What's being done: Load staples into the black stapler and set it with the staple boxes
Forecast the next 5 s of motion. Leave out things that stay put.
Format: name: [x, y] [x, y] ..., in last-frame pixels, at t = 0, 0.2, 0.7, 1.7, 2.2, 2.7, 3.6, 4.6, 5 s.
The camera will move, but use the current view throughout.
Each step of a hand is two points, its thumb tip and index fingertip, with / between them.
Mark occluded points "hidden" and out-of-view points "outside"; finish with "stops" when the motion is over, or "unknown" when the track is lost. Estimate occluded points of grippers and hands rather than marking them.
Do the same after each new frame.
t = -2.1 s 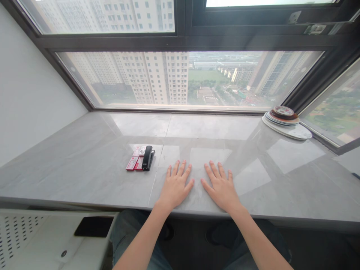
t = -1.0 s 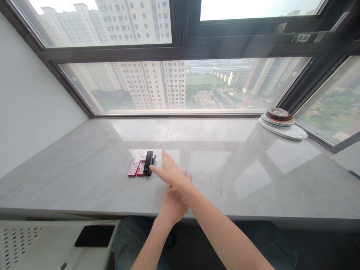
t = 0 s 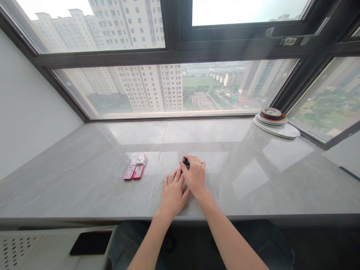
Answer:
black stapler: [187, 163] [195, 166] [201, 164] [201, 164] [201, 164] [201, 164] [201, 164] [205, 176] [206, 176]
red and white staple box: [138, 172] [138, 172] [138, 172] [197, 187] [198, 188] [197, 188] [195, 190] stops
left hand: [190, 186]/[189, 171] [189, 184]/[189, 169] [150, 177]/[143, 169] [196, 193]/[196, 182] [193, 192]/[194, 178] [192, 193]/[194, 178] [185, 171]/[184, 164] [188, 184]/[188, 179] [188, 184]/[188, 179]
right hand: [184, 161]/[183, 158] [209, 152]/[206, 150] [229, 175]/[223, 172] [203, 183]/[207, 190] [204, 183]/[204, 185] [207, 185]/[207, 187] [194, 190]/[192, 188] [194, 183]/[193, 181] [225, 176]/[223, 172]

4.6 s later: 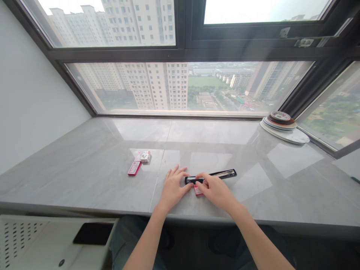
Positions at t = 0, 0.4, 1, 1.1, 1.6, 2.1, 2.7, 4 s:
black stapler: [209, 177] [210, 177] [193, 177] [197, 177] [212, 177] [200, 176] stops
red and white staple box: [198, 191] [198, 191] [198, 191] [198, 191] [185, 182] [194, 180] [194, 186] [194, 186]
red and white staple box: [134, 168] [134, 168] [134, 168] [134, 168] [134, 168] [134, 168] [157, 177] [194, 183]
left hand: [192, 184]/[192, 178] [192, 183]/[191, 179] [191, 183]/[191, 179] [189, 183]/[192, 176] [182, 188]/[192, 174] [193, 192]/[196, 170] [161, 182]/[156, 170] unknown
right hand: [198, 182]/[197, 181] [230, 178]/[228, 174] [196, 180]/[195, 179] [199, 178]/[199, 177] [212, 174]/[209, 173] [201, 175]/[199, 171] stops

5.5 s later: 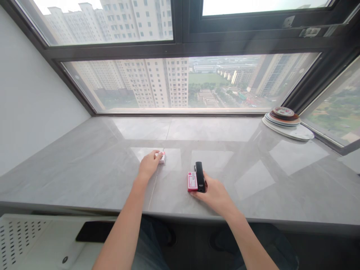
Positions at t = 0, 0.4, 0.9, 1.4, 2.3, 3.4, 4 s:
black stapler: [200, 176] [198, 175] [230, 169] [257, 165] stops
red and white staple box: [192, 189] [190, 189] [225, 180] [249, 175] stops
red and white staple box: [192, 185] [191, 185] [225, 177] [250, 172] stops
red and white staple box: [192, 180] [190, 181] [225, 173] [252, 168] stops
small white patterned box: [161, 157] [190, 167] [221, 161] [244, 155] stops
left hand: [161, 153]/[161, 155] [186, 163]/[187, 167] [220, 159]/[211, 153] [246, 155]/[231, 150] [187, 182]/[186, 168] [187, 182]/[186, 168] unknown
right hand: [194, 193]/[196, 176] [193, 192]/[193, 178] [227, 185]/[227, 178] [263, 177]/[266, 159] [204, 183]/[202, 169] unknown

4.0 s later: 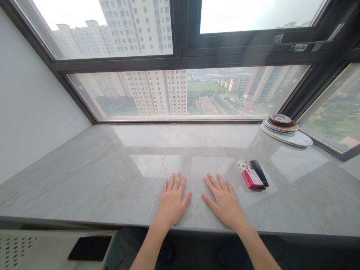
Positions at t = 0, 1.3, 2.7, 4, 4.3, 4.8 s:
black stapler: [259, 174] [259, 174] [259, 174] hidden [244, 175] [188, 176]
red and white staple box: [251, 184] [251, 184] [251, 184] hidden [236, 184] [175, 185]
red and white staple box: [253, 180] [253, 180] [253, 180] hidden [237, 181] [175, 180]
red and white staple box: [254, 177] [254, 177] [254, 177] hidden [237, 178] [175, 177]
small white patterned box: [244, 166] [244, 166] [244, 166] hidden [231, 166] [179, 166]

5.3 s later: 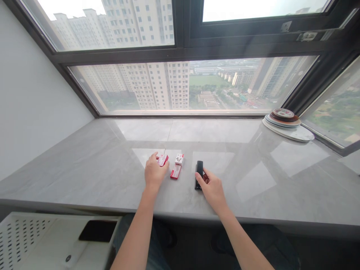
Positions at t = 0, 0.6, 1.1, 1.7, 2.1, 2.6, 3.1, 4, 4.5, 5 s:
black stapler: [199, 175] [199, 174] [200, 178] [188, 169] [204, 169] [204, 168] stops
red and white staple box: [175, 173] [175, 173] [177, 172] [187, 187] [191, 185] [195, 184] [195, 184] [190, 184] stops
red and white staple box: [160, 156] [150, 175] stops
left hand: [167, 162]/[160, 153] [153, 176]/[150, 168] [180, 174]/[177, 166] [190, 191]/[193, 175] [187, 192]/[190, 178] [187, 192]/[188, 184] [188, 192]/[188, 184] [188, 189]/[190, 179] stops
right hand: [198, 174]/[198, 174] [198, 174]/[199, 171] [201, 177]/[202, 170] [185, 167]/[187, 165] [227, 164]/[221, 166] [200, 178]/[204, 187] [201, 178]/[204, 188] [192, 169]/[191, 173] [194, 170]/[193, 172] [189, 167]/[190, 170]

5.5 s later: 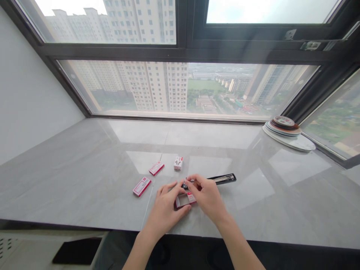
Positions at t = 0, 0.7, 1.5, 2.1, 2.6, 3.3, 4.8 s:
black stapler: [209, 182] [209, 184] [209, 184] [209, 184] [194, 182] [204, 184] [145, 178]
red and white staple box: [186, 200] [191, 200] [193, 200] [195, 202] [194, 201] [146, 192] hidden
red and white staple box: [142, 186] [142, 186] [142, 186] [142, 186] [142, 186] [147, 180] hidden
small white patterned box: [178, 163] [178, 163] [178, 163] [178, 163] [178, 163] [178, 163] [140, 166]
left hand: [186, 206]/[188, 191] [176, 195]/[175, 200] [183, 198]/[181, 208] [195, 200]/[193, 188] [199, 205]/[195, 190] [156, 191]/[151, 170] [139, 178]/[144, 167]
right hand: [188, 184]/[187, 187] [206, 196]/[209, 205] [205, 201]/[208, 210] [231, 185]/[230, 172] [197, 186]/[199, 181] [207, 187]/[210, 185] [143, 175]/[144, 167]

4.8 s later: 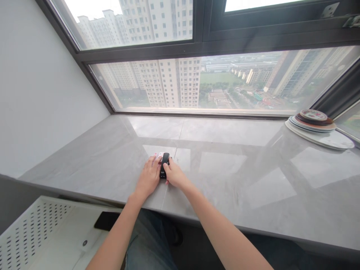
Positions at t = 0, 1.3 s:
black stapler: [164, 166] [160, 157]
right hand: [162, 163]/[163, 157] [211, 176]/[210, 163]

